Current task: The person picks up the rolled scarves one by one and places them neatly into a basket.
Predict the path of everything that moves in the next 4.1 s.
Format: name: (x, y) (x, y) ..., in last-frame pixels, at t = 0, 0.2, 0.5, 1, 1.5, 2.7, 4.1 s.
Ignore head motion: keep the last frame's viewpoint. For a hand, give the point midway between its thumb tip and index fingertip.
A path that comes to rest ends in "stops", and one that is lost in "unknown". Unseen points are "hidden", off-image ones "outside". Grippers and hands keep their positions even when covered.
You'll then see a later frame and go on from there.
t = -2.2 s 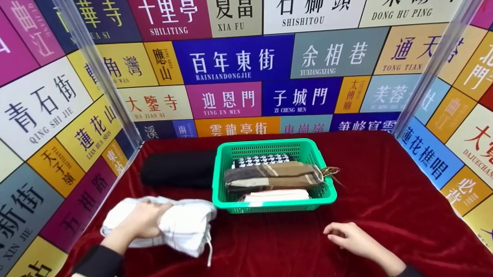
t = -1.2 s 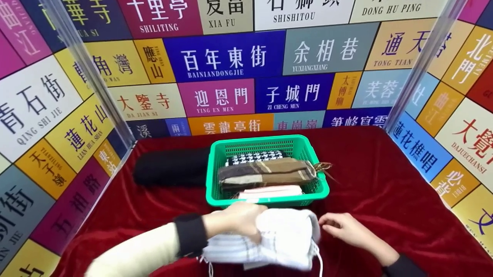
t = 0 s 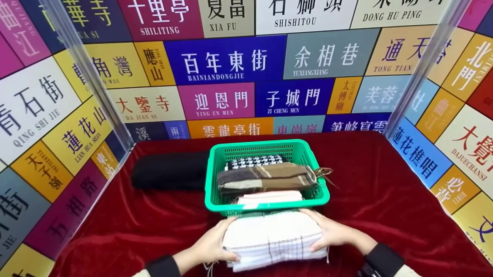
white plaid rolled scarf: (275, 240) (274, 240) (274, 241) (274, 240) (276, 233) (260, 144) (262, 155)
left hand: (244, 232) (241, 232) (239, 237) (242, 234) (238, 228) (223, 134) (242, 153)
right hand: (309, 223) (313, 223) (310, 231) (310, 233) (321, 223) (304, 136) (293, 150)

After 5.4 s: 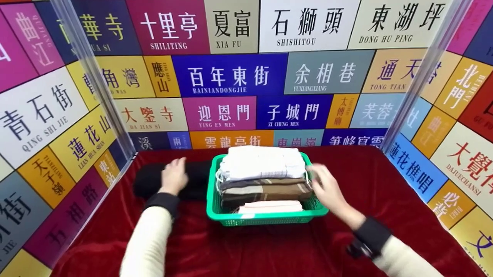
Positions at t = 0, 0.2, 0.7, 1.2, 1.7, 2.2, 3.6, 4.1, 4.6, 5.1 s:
black rolled scarf: (173, 180) (173, 180) (173, 180) (173, 180) (175, 180) (170, 181) (259, 239) (283, 253) stops
left hand: (192, 163) (181, 173) (190, 176) (191, 174) (191, 174) (181, 174) (257, 231) (282, 239) (295, 235) (240, 246)
right hand: (312, 171) (312, 214) (316, 249) (315, 253) (316, 254) (318, 251) (306, 202) unknown

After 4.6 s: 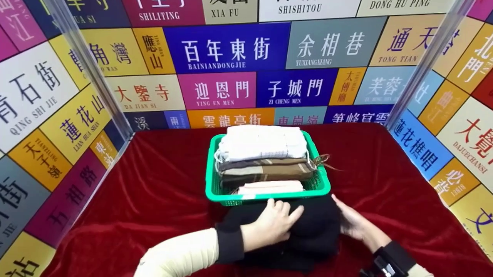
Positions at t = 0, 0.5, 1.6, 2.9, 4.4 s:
black rolled scarf: (283, 231) (282, 231) (284, 231) (281, 245) (270, 170)
left hand: (296, 215) (241, 225) (241, 212) (240, 235) (229, 158)
right hand: (328, 198) (329, 208) (324, 213) (320, 227) (318, 150)

